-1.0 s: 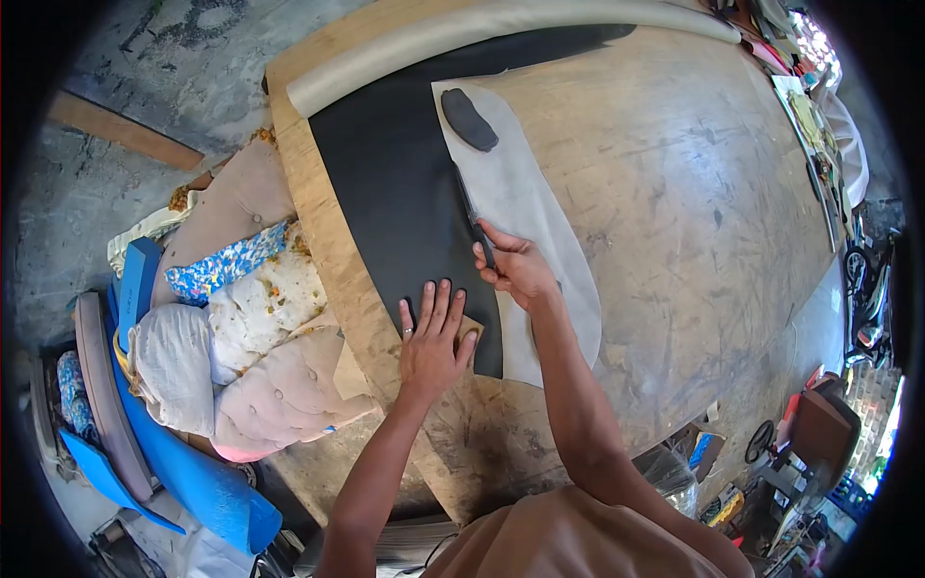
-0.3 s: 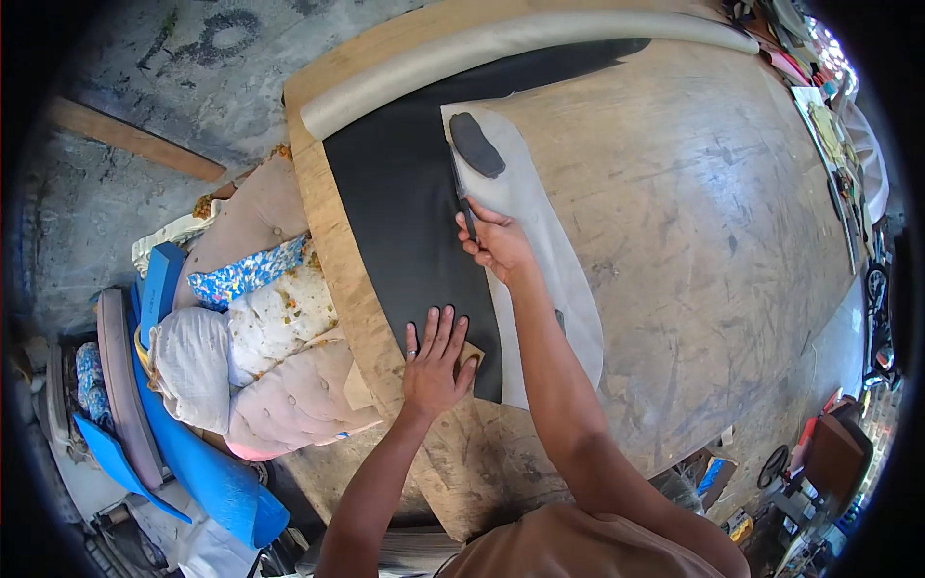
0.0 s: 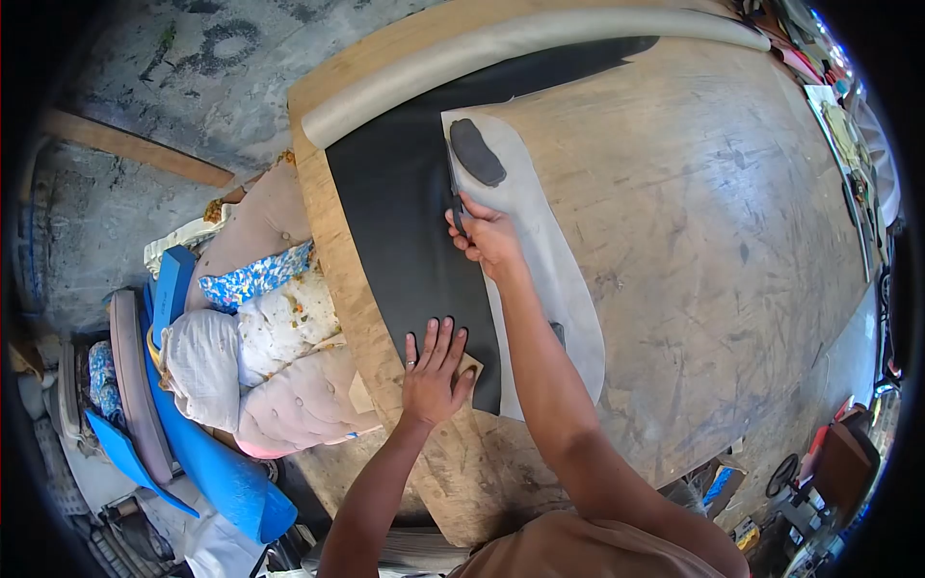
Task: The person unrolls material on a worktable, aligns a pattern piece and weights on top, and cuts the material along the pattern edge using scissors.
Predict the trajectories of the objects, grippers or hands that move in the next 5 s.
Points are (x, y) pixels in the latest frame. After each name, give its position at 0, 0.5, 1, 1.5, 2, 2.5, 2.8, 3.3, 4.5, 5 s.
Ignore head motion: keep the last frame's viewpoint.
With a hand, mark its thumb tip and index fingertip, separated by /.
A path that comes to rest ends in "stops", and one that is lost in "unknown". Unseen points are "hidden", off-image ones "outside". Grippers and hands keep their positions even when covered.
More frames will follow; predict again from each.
black-handled scissors: (455, 195) (445, 167) (451, 174) (713, 373) (779, 259) stops
dark gray brake pad weight: (476, 152) (476, 152) (476, 152) (476, 152) (476, 152) (483, 136) (484, 132) (711, 215) stops
grooved gray brake pad weight: (558, 334) (558, 334) (558, 334) (549, 361) (731, 263) stops
light gray pattern piece with black reverse: (539, 253) (539, 253) (539, 253) (539, 253) (539, 253) (539, 253) (539, 253) (539, 253) (702, 323) (600, 354)
curved black vinyl piece: hidden hidden hidden hidden hidden hidden hidden hidden (666, 410) (665, 326)
left hand: (469, 372)/(461, 330) (468, 370)/(461, 330) (465, 372)/(460, 331) (561, 375)/(526, 361) (523, 185)/(505, 182) (499, 148)/(459, 152) (505, 151)/(466, 152) (635, 228)/(625, 232) (719, 347)/(709, 343) (558, 427)/(550, 420)
right hand: (448, 217)/(455, 196) (437, 185)/(446, 166) (461, 236)/(463, 190) (706, 420)/(716, 403) (784, 295)/(790, 287) (778, 280)/(785, 276) (781, 280)/(788, 277) (782, 281)/(788, 277) (762, 415)/(775, 396) (841, 332)/(841, 327)

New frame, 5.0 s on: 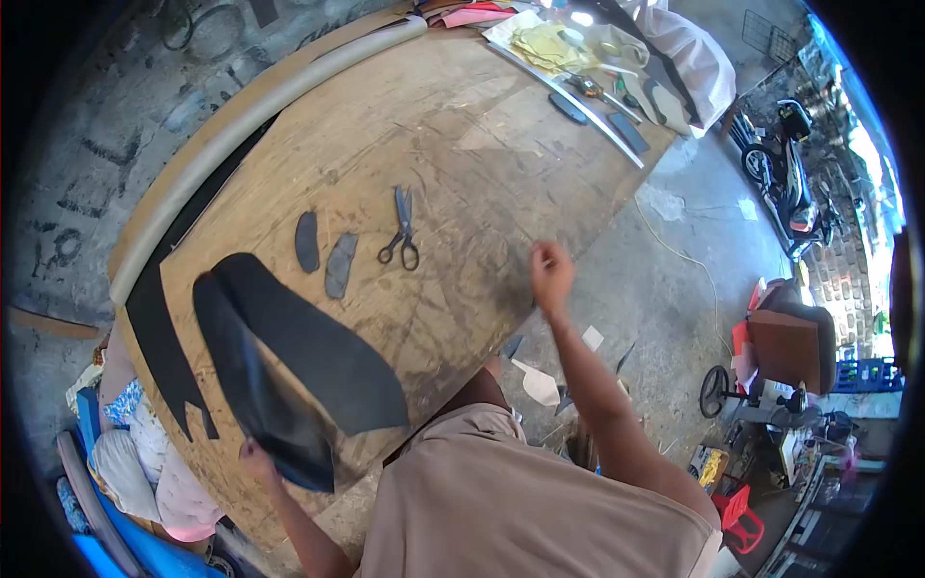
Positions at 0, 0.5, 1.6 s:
light gray pattern piece with black reverse: (257, 383) (248, 362) (306, 337)
left hand: (250, 440)/(251, 437) (289, 395)/(292, 402) (299, 349)/(286, 357)
right hand: (537, 250)/(536, 244) (569, 104)/(572, 99) (467, 305)/(457, 279)

